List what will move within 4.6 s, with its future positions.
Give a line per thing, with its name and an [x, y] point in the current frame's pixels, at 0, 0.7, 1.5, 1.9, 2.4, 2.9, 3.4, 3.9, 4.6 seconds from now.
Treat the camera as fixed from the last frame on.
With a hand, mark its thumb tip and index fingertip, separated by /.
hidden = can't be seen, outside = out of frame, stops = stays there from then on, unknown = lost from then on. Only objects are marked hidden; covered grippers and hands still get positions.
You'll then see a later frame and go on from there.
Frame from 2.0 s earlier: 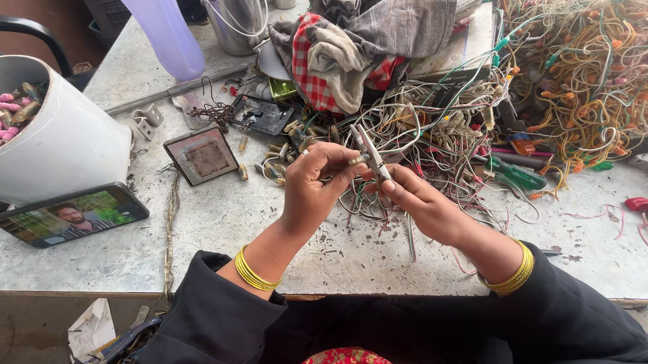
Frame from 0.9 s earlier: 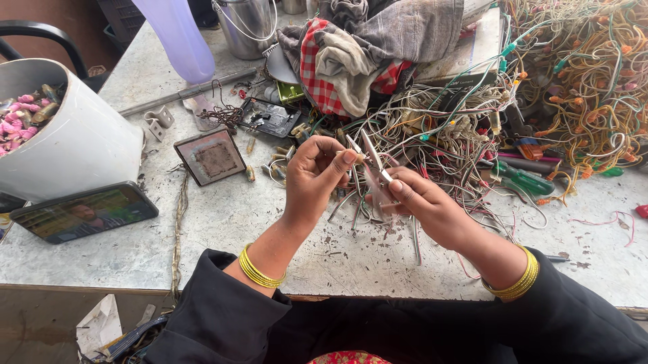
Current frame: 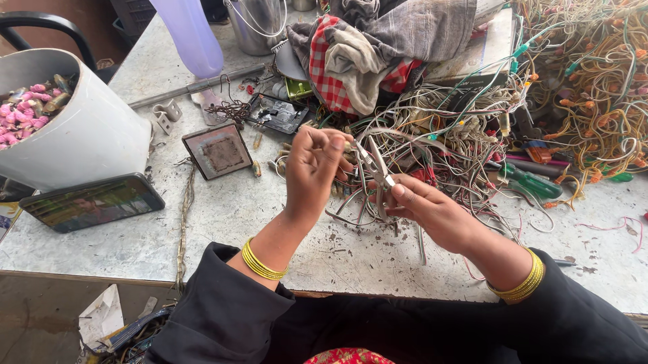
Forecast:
metal long-nose pliers: [381, 177] [397, 176] [399, 154] [399, 161] [394, 157] [394, 161] [405, 161] [409, 158] [401, 160]
small yellowish bulb holder: [345, 145] [321, 114] [373, 142] [372, 148] [375, 150] [377, 157] [384, 155] [389, 157] [382, 157]
left hand: [335, 142]/[331, 148] [338, 123]/[351, 134] [376, 161]/[380, 161] [372, 159]/[368, 145] [373, 162]/[372, 149] [374, 163]/[375, 153] [378, 163]/[380, 150] [387, 168]/[387, 156] [379, 167]/[379, 155]
right hand: [400, 187]/[377, 185] [424, 183]/[415, 198] [416, 167]/[412, 158] [412, 169]/[407, 163] [406, 171]/[400, 167] [405, 171]/[401, 169] [394, 197]/[402, 170] [407, 177]/[407, 162] [402, 182]/[410, 167]

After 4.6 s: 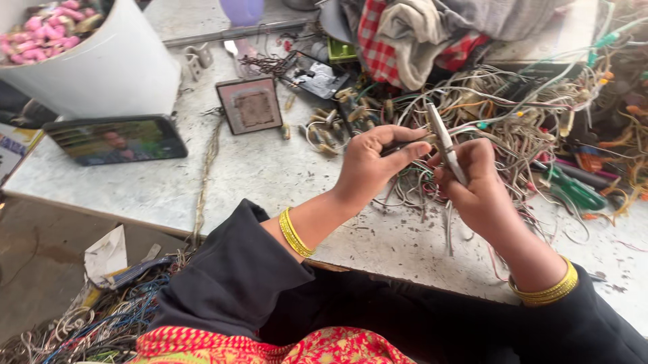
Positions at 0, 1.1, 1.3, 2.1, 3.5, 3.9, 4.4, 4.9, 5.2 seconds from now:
metal long-nose pliers: [447, 147] [436, 151] [446, 146] [461, 143] [433, 161] [437, 149] [456, 144] [449, 152] [448, 145]
small yellowish bulb holder: [429, 139] [423, 149] [429, 147] [443, 145] [431, 151] [427, 147] [436, 148] [429, 155] [402, 133]
left hand: [423, 151]/[425, 136] [430, 162]/[417, 152] [435, 165]/[425, 149] [435, 154]/[436, 141] [420, 155]/[423, 145] [425, 164]/[423, 159] [439, 166]/[431, 148] [433, 161]/[432, 158] [419, 149]/[424, 149]
right hand: [442, 173]/[455, 157] [424, 186]/[443, 170] [434, 180]/[452, 169] [447, 168]/[446, 175] [424, 176]/[416, 170] [439, 181]/[428, 171] [447, 165]/[451, 163] [441, 174]/[436, 178] [440, 165]/[428, 177]

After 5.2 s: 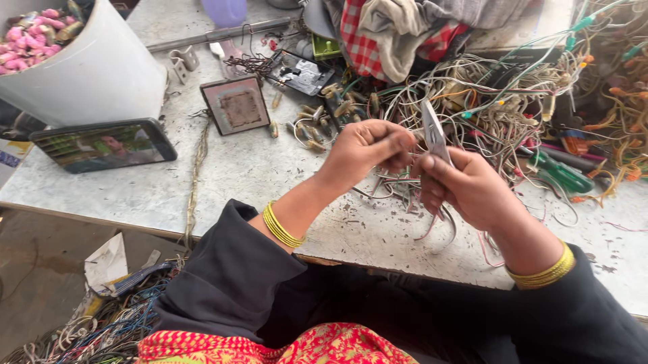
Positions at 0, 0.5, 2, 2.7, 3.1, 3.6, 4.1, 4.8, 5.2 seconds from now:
metal long-nose pliers: [434, 136] [536, 99] outside [485, 119] [479, 124] [468, 117] [457, 125] [467, 121] [455, 128]
small yellowish bulb holder: [387, 127] [345, 96] hidden hidden hidden hidden hidden hidden hidden
small yellowish bulb holder: hidden hidden hidden [493, 74] [469, 77] [465, 111] [466, 115] [468, 118] [428, 79]
green wire with teal sockets: [537, 59] hidden [561, 45] [535, 55] stops
left hand: [404, 141]/[411, 142] [354, 104]/[349, 85] [529, 79]/[535, 53] [466, 58]/[462, 76] [418, 57]/[419, 80] [451, 125]/[450, 100] [465, 122]/[472, 106] [471, 126]/[479, 109] [424, 85]/[424, 71]
right hand: [427, 157]/[416, 170] [525, 108]/[497, 93] outside/[637, 60] [483, 128]/[453, 125] [474, 135]/[454, 129] [455, 129]/[452, 141] [446, 139]/[442, 134] [448, 134]/[452, 142] [449, 146]/[425, 138]

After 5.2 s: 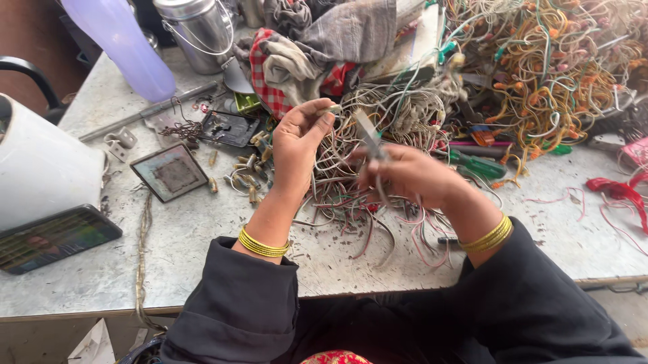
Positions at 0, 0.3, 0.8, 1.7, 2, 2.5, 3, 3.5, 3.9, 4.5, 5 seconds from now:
metal long-nose pliers: [373, 145] [363, 161] [369, 153] [373, 153] [372, 156] [389, 137] [403, 136] [368, 157] [400, 115] [574, 69] [501, 82]
small yellowish bulb holder: [334, 109] [337, 111] [361, 131] [362, 147] [358, 148] [328, 139] [303, 131] [280, 124] hidden hidden hidden
green wire with teal sockets: [421, 67] [421, 67] [421, 67] [421, 67] [421, 67] [421, 67] [421, 67] [421, 67] [421, 67] [415, 67] [359, 46]
left hand: [331, 115]/[330, 103] [332, 120]/[328, 106] [356, 137]/[352, 131] [358, 150]/[358, 144] [352, 152]/[355, 148] [366, 150]/[367, 138] [378, 133]/[387, 128] [291, 124]/[289, 113] [333, 133]/[332, 120] [405, 98]/[399, 75] [319, 67]/[319, 61]
right hand: [370, 162]/[352, 159] [364, 172]/[342, 164] [369, 163]/[350, 152] [369, 170]/[359, 157] [369, 171]/[359, 162] [383, 164]/[376, 152] [386, 157]/[384, 155] [369, 170]/[362, 159] [404, 135]/[391, 116] [564, 68]/[563, 63] [487, 86]/[490, 74]

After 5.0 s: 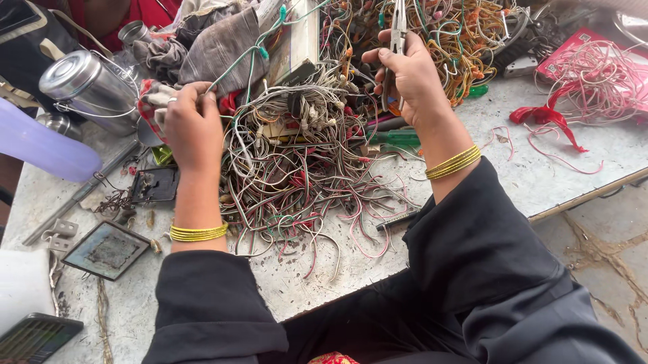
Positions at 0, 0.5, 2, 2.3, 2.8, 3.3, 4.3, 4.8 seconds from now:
green wire with teal sockets: [243, 57] [249, 74] [260, 116] stops
square black-framed panel: [106, 250] [106, 250] [106, 250] [106, 250] [106, 250] [133, 220] [111, 229] [98, 230]
small tangle of dark copper wire: [116, 201] [116, 201] [116, 201] [116, 201] [116, 201] [116, 201] [130, 187] [111, 189]
left hand: [211, 92]/[209, 87] [224, 113]/[218, 92] [181, 180]/[180, 171] [198, 190]/[203, 190] [140, 169]/[140, 160] [161, 209]/[115, 212] [165, 190]/[161, 188] [106, 227]/[102, 225]
right hand: [384, 50]/[383, 36] [390, 72]/[396, 47] [324, 115]/[314, 113] [260, 175]/[251, 171] [218, 232]/[199, 222] [221, 234]/[212, 226] [230, 232]/[219, 222] [230, 232]/[218, 221]

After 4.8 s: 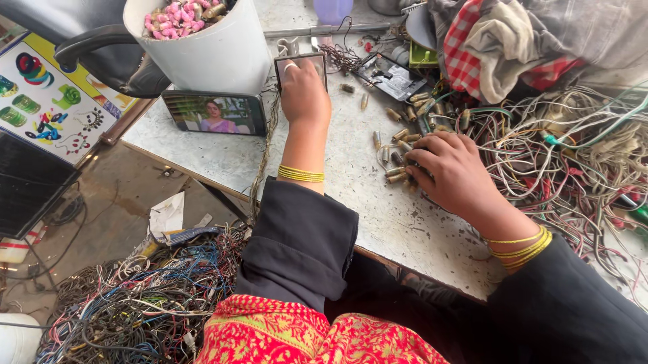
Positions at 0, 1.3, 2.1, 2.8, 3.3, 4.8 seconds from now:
broken black phone casing: [390, 77] [390, 77] [397, 56] [374, 82] stops
left hand: [311, 78]/[310, 73] [361, 93]/[352, 79] [384, 92]/[395, 68] [399, 102]/[397, 89] [423, 151]/[408, 115] [385, 127]/[390, 129]
right hand: [411, 171]/[410, 155] [407, 174]/[407, 156] [438, 163]/[425, 145] [435, 162]/[430, 150] [438, 159]/[430, 146] [440, 186]/[444, 176]

